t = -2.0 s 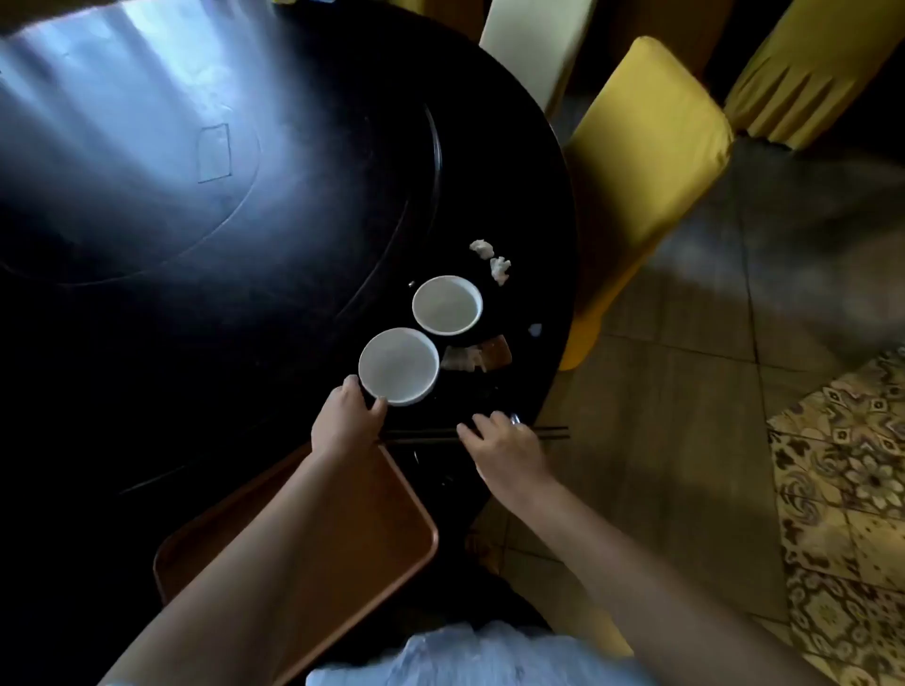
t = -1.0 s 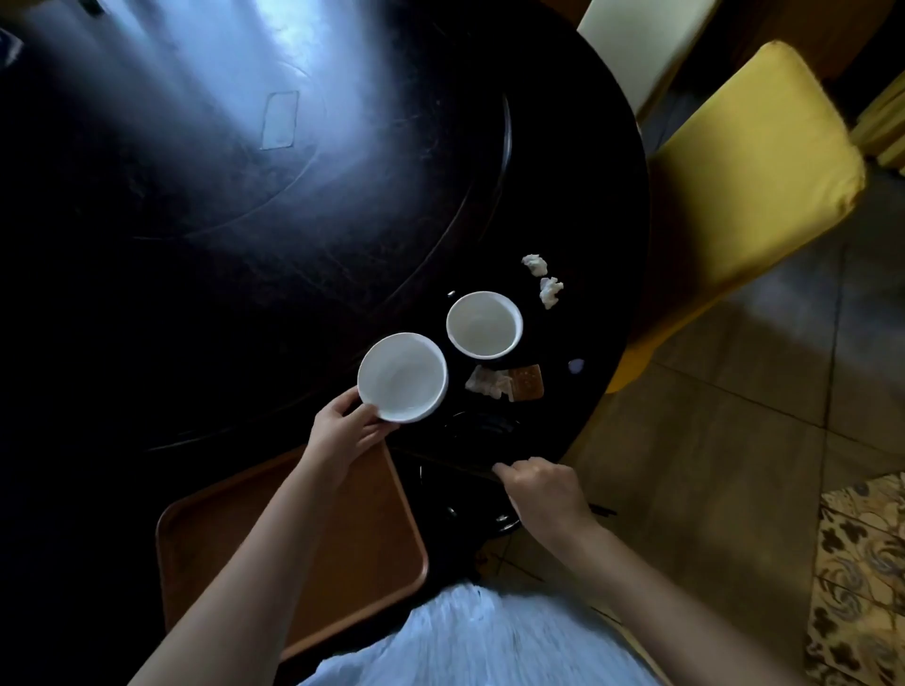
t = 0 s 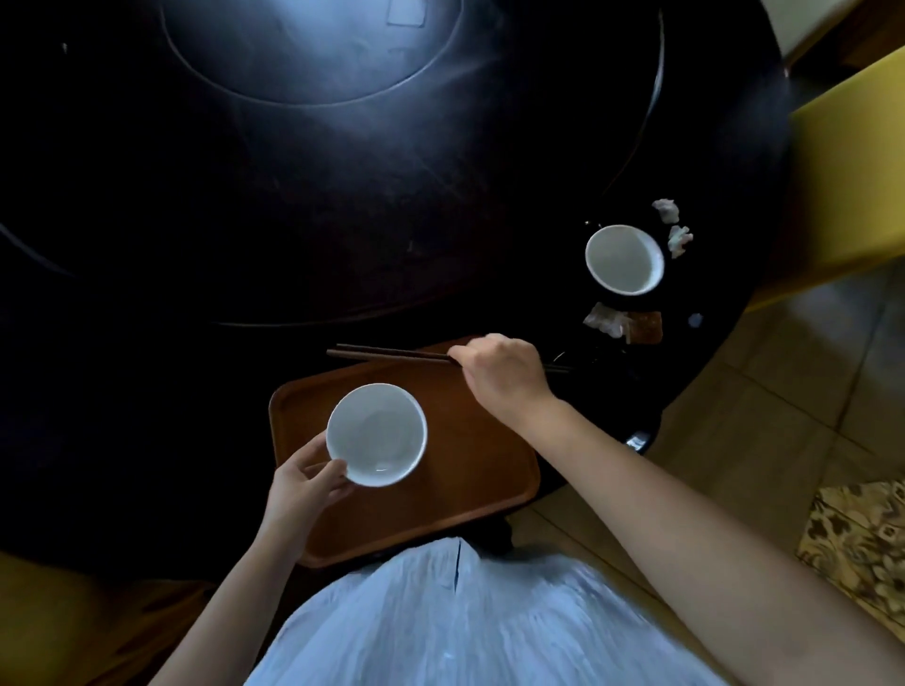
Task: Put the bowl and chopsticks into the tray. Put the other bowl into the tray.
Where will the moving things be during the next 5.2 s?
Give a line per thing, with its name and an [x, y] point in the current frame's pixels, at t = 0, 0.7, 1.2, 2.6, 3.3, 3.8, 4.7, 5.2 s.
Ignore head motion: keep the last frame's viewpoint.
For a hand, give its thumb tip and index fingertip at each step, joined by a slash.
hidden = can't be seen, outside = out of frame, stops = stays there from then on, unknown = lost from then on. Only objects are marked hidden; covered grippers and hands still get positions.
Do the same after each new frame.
white bowl: [376, 434] [348, 440] [341, 425] [340, 416] stops
pair of dark chopsticks: [443, 358] [388, 369] stops
black cup with white interior: [624, 262] [624, 262] [624, 262] [619, 263] [639, 255] [564, 327] [465, 405] [450, 396]
black saucer: [605, 400] [605, 400] [605, 400] [604, 404] [574, 379] [470, 409] [456, 422] [446, 413]
left hand: [346, 457]/[337, 426] [317, 466]/[312, 435] [309, 450]/[308, 424] [560, 382]/[547, 344] [520, 391]/[527, 384] [431, 440]/[432, 437] [442, 464]/[448, 461] [414, 448]/[405, 442]
right hand: [484, 382]/[468, 379] [435, 381]/[419, 359] [424, 398]/[441, 352] [650, 327]/[644, 312] [659, 302]/[656, 289] [588, 368]/[580, 364] [493, 440]/[489, 395] [481, 436]/[481, 416]

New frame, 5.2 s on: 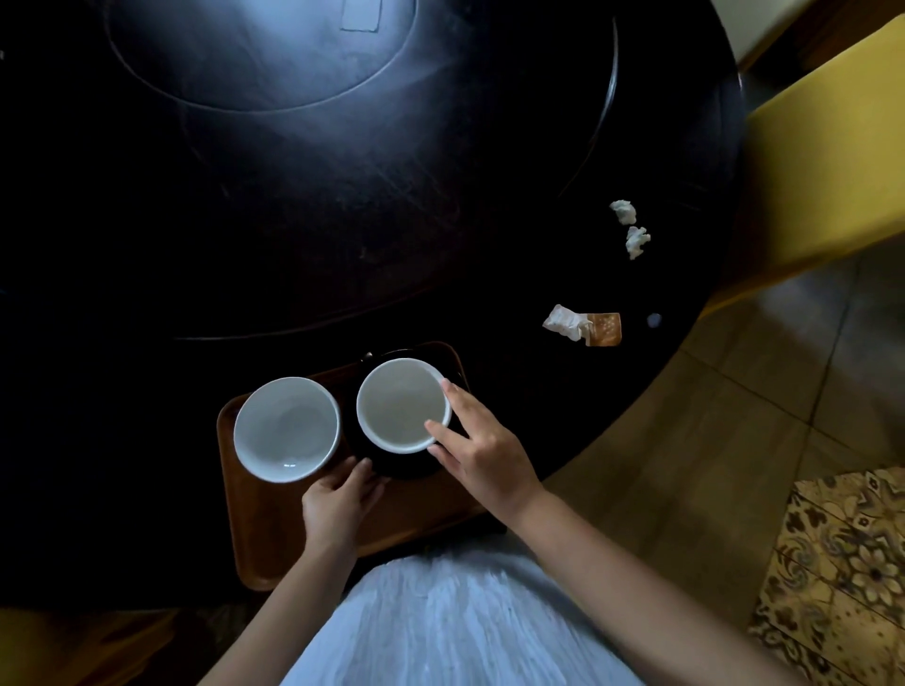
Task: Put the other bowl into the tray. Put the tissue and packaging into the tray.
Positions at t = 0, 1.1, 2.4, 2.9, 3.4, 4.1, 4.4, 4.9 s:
brown and white packaging: [584, 327] [587, 325] [611, 315] [593, 301] [581, 290] [569, 286] [547, 317] [393, 474]
crumpled white tissue: [638, 240] [638, 240] [638, 240] [637, 236] [633, 244] [592, 267] [569, 318] [470, 463]
crumpled white tissue: [624, 211] [624, 211] [624, 211] [624, 211] [624, 211] [596, 249] [570, 294] [478, 432]
left hand: [368, 460]/[360, 454] [578, 315]/[574, 297] [604, 313]/[608, 310] [577, 305]/[578, 302] [564, 295]/[566, 292] [550, 292]/[552, 290] [527, 321]/[531, 316] [365, 470]/[371, 466]
right hand: [436, 445]/[436, 425] [609, 343]/[603, 327] [612, 323]/[619, 325] [636, 232]/[641, 229] [650, 243]/[643, 242] [604, 263]/[597, 260] [581, 320]/[576, 309] [482, 460]/[476, 452]

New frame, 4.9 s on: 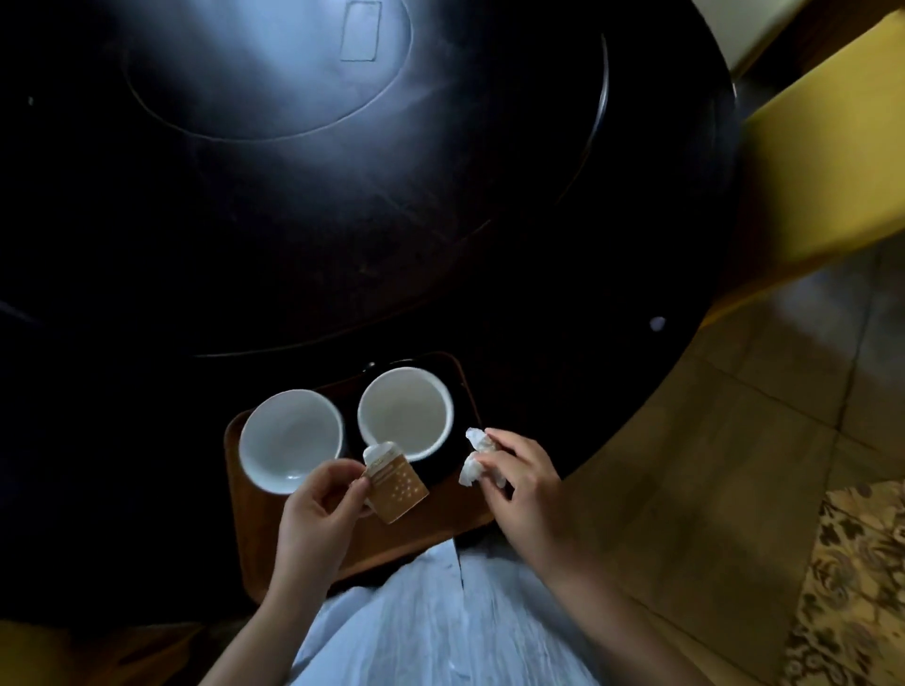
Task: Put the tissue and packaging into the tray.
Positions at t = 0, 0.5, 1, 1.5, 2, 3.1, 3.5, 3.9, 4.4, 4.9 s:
brown and white packaging: [393, 482] [358, 527] [331, 524] stops
crumpled white tissue: [472, 471] [423, 530] [427, 528] [425, 528] [420, 526] [497, 502] [676, 392] [680, 299] [650, 301] [641, 376]
crumpled white tissue: [479, 440] [423, 499] [435, 497] stops
left hand: [366, 479]/[372, 475] [336, 517]/[340, 512] [379, 568]/[381, 512] [399, 575]/[394, 512] [403, 575]/[401, 516] [449, 562]/[447, 504] [584, 432]/[566, 382] [567, 406]/[538, 368] stops
right hand: [483, 468]/[478, 460] [427, 518]/[428, 521] [472, 543]/[463, 516] [447, 540]/[434, 524] [432, 539]/[425, 545] [514, 509]/[512, 504] [687, 396]/[689, 387] [697, 297]/[694, 291] [664, 298]/[657, 294] [651, 375]/[644, 374]

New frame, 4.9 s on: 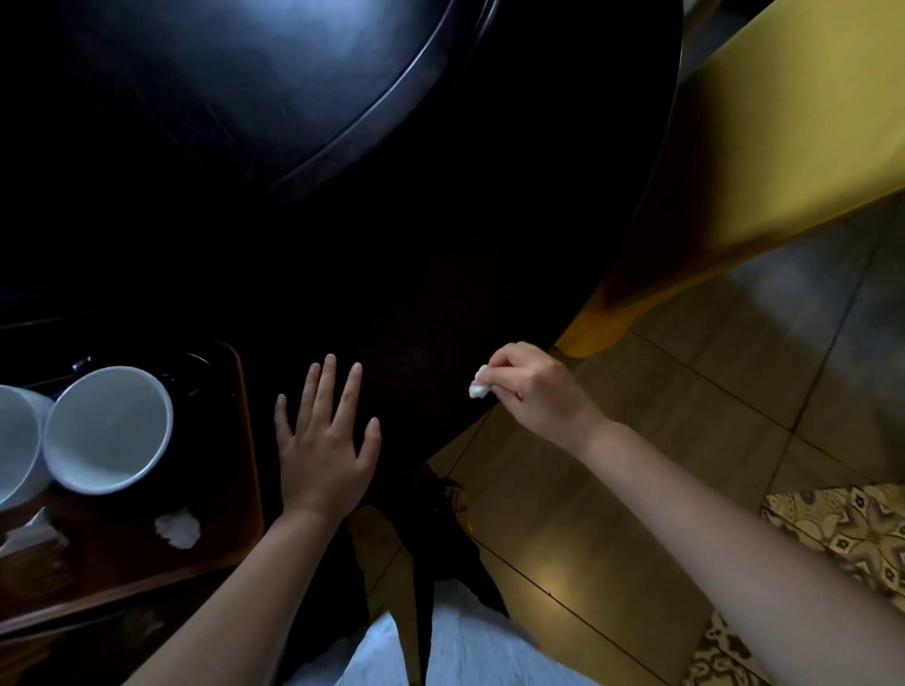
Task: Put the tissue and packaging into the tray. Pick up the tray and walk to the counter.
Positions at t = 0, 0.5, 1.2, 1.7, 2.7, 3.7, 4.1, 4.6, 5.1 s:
white bowl: [20, 447] [20, 447] [20, 447] [20, 447] [20, 447] [20, 447] [16, 438] outside [3, 453]
pair of dark chopsticks: [63, 390] [63, 390] [63, 390] [63, 390] [63, 390] [63, 390] [54, 388] [5, 390] [62, 426]
black cup with white interior: [107, 430] [107, 430] [107, 430] [107, 430] [107, 430] [107, 430] [100, 422] [49, 441] [102, 543]
black saucer: [139, 438] [139, 438] [139, 438] [139, 438] [139, 438] [139, 438] [134, 440] [91, 459] [142, 552]
brown tray: [99, 496] [99, 496] [99, 496] [99, 496] [99, 496] [95, 489] [94, 491] [45, 504] [71, 562]
brown and white packaging: [34, 554] [34, 554] [34, 554] [34, 554] [34, 554] [34, 554] [20, 558] outside outside
crumpled white tissue: [479, 385] [475, 443] [420, 424] [253, 509] [118, 550] [118, 550] [116, 551] [63, 574] [66, 664]
crumpled white tissue: [178, 529] [178, 529] [178, 529] [178, 529] [178, 529] [178, 529] [175, 527] [131, 552] [151, 662]
left hand: [373, 419]/[352, 366] [374, 417]/[353, 364] [422, 451]/[419, 426] [252, 535]/[249, 510] [51, 599]/[45, 553] outside outside outside outside
right hand: [488, 385]/[479, 383] [487, 443]/[474, 439] [416, 431]/[418, 423] [371, 472]/[373, 409] [317, 474]/[360, 425] [255, 453]/[257, 432] [245, 456]/[239, 444] [231, 478]/[214, 469] [284, 599]/[249, 601]

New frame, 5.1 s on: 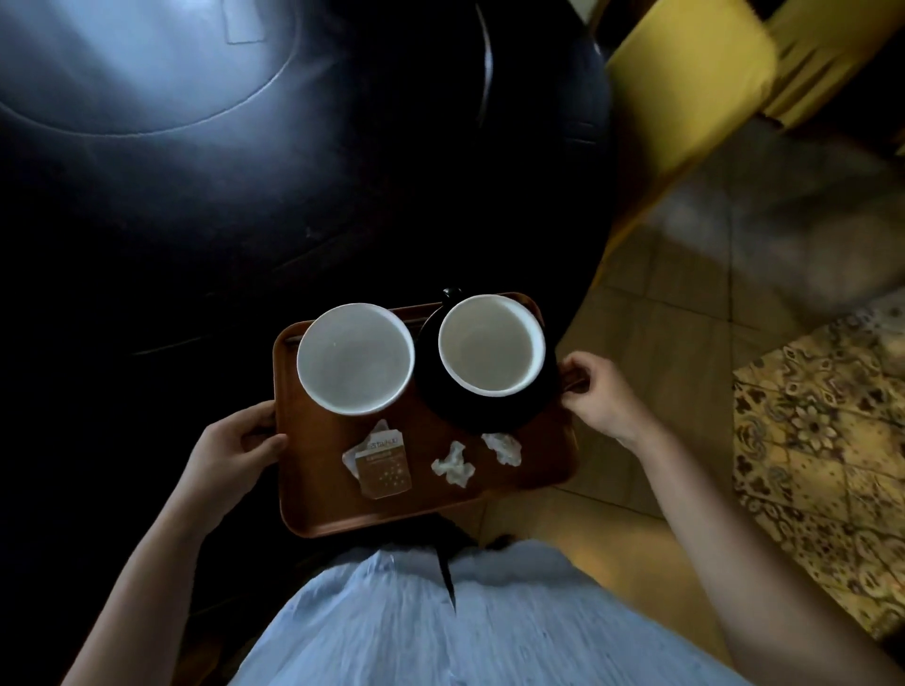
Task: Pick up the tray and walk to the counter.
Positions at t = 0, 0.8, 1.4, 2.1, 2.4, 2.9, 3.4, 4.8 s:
white bowl: [355, 359] [601, 518] outside hidden hidden hidden hidden hidden
pair of dark chopsticks: [407, 317] [677, 492] outside hidden hidden hidden hidden hidden
black cup with white interior: [491, 345] [792, 603] outside hidden hidden hidden hidden hidden
black saucer: [486, 371] [743, 612] outside hidden hidden hidden hidden hidden
brown tray: [423, 413] [627, 607] outside outside hidden hidden hidden hidden
brown and white packaging: [379, 461] [550, 645] outside outside outside hidden hidden hidden
crumpled white tissue: [454, 465] outside outside outside outside hidden hidden hidden
crumpled white tissue: [502, 448] outside outside outside hidden hidden hidden hidden
left hand: [288, 437]/[301, 404] [457, 539]/[496, 524] outside outside unknown
right hand: [555, 395]/[552, 383] [799, 680]/[806, 675] outside unknown

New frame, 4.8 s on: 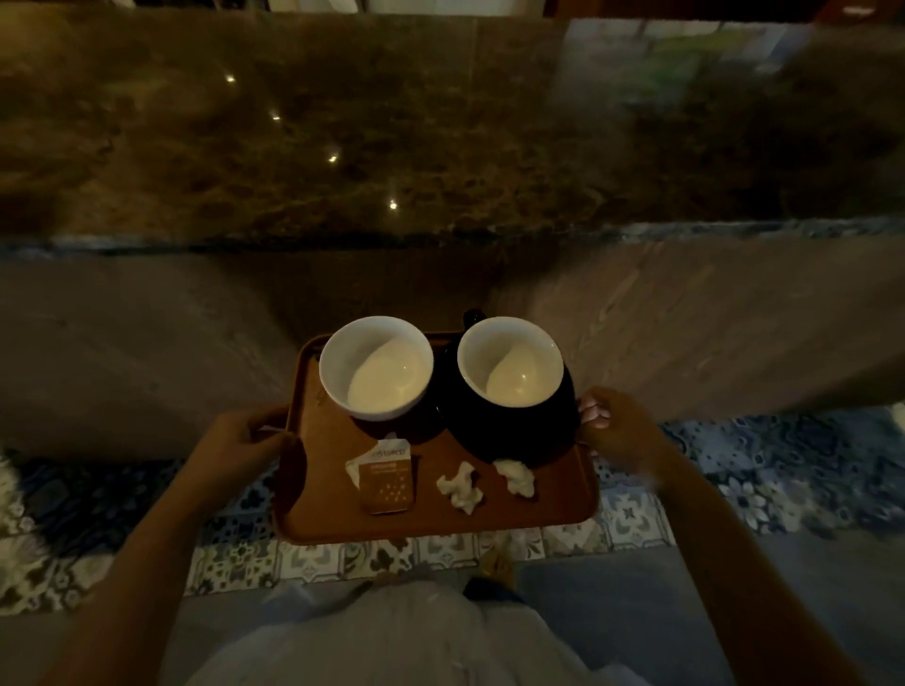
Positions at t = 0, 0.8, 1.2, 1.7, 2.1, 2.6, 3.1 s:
white bowl: [376, 368] [463, 155] [456, 37] [466, 40] [468, 49] [467, 50] [466, 40]
black cup with white interior: [509, 364] [603, 146] [577, 35] [556, 34] [551, 42] [549, 45] [546, 32]
black saucer: [508, 399] [595, 193] [567, 84] [552, 68] [549, 72] [548, 75] [545, 62]
brown tray: [437, 434] [526, 229] [503, 110] [506, 93] [507, 98] [505, 99] [505, 87]
brown and white packaging: [382, 478] [474, 264] [454, 135] [468, 112] [473, 116] [471, 117] [471, 107]
crumpled white tissue: [460, 488] [551, 275] [522, 154] [519, 124] [520, 125] [518, 127] [518, 114]
crumpled white tissue: [515, 478] [608, 262] [571, 145] [557, 117] [556, 118] [553, 120] [551, 107]
left hand: [293, 436]/[309, 408] [381, 222]/[406, 196] [385, 82]/[394, 73] [414, 74]/[411, 75] [419, 87]/[415, 86] [408, 104]/[406, 87] [414, 90]/[410, 74]
right hand: [574, 401]/[557, 398] [662, 227]/[653, 219] [624, 120]/[625, 120] [603, 97]/[608, 87] [600, 97]/[604, 95] [597, 97]/[584, 88] [597, 84]/[578, 83]

